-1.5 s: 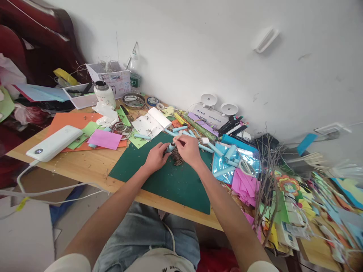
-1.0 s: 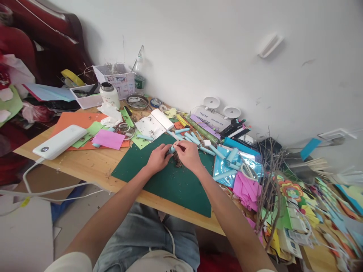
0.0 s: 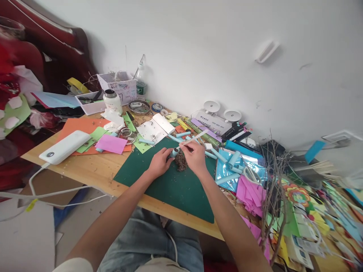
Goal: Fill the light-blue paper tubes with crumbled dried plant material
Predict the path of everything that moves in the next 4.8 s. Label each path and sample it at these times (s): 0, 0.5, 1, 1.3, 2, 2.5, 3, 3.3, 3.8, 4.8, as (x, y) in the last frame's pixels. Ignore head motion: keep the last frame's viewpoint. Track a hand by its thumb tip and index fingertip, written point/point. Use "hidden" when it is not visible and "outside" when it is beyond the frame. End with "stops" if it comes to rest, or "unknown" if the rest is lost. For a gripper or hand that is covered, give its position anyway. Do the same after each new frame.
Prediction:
white paper strip scoop: (193, 138) (182, 144) (187, 139) (182, 141) (183, 143) (185, 142) (183, 144) (189, 136) (184, 139) (208, 134)
right hand: (179, 145)/(176, 147) (180, 145)/(177, 149) (179, 144)/(176, 148) (179, 146)/(176, 149) (179, 146)/(176, 150) (180, 145)/(177, 149) (180, 146)/(178, 150) (180, 147)/(178, 150) (177, 146)/(174, 149) (194, 148)/(191, 152)

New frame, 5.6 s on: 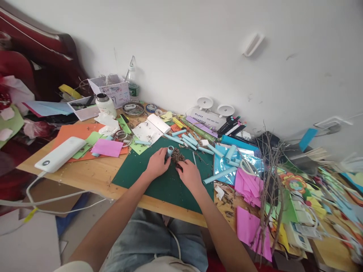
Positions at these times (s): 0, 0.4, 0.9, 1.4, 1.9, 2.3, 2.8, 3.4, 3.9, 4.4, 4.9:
white paper strip scoop: (195, 159) (195, 159) (195, 159) (195, 159) (195, 159) (195, 159) (196, 166) (190, 145) (195, 136) (185, 142) (179, 144)
right hand: (178, 167)/(176, 165) (185, 162)/(182, 158) (185, 160)/(183, 161) (177, 148)/(175, 148) (181, 150)/(175, 147) (189, 152)/(182, 148) (194, 166)/(194, 173) (181, 144)/(179, 146) (179, 140)/(176, 146) (175, 142)/(174, 151) (176, 143)/(174, 151)

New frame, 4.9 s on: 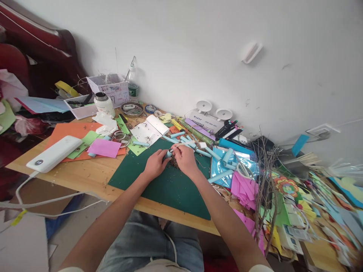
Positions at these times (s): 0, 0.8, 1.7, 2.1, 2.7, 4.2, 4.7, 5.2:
white paper strip scoop: (179, 147) (188, 138) (178, 143) (179, 145) (184, 140) (176, 148) (190, 139) (187, 142)

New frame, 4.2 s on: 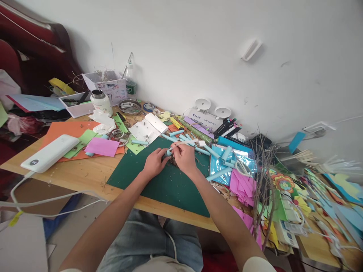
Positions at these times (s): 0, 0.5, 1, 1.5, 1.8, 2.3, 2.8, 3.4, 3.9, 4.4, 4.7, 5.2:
white paper strip scoop: (175, 146) (190, 136) (186, 139) (174, 144) (178, 146) (186, 141) (177, 145) (177, 144) (179, 139) stops

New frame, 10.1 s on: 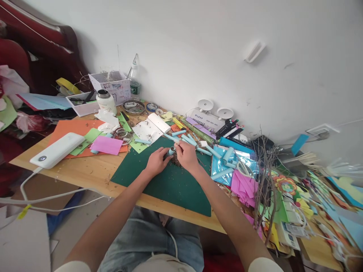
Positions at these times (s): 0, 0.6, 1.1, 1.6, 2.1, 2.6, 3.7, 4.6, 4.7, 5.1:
white paper strip scoop: (176, 145) (182, 141) (176, 143) (177, 142) (178, 143) (179, 143) (185, 141) (183, 142) (178, 143) (179, 143)

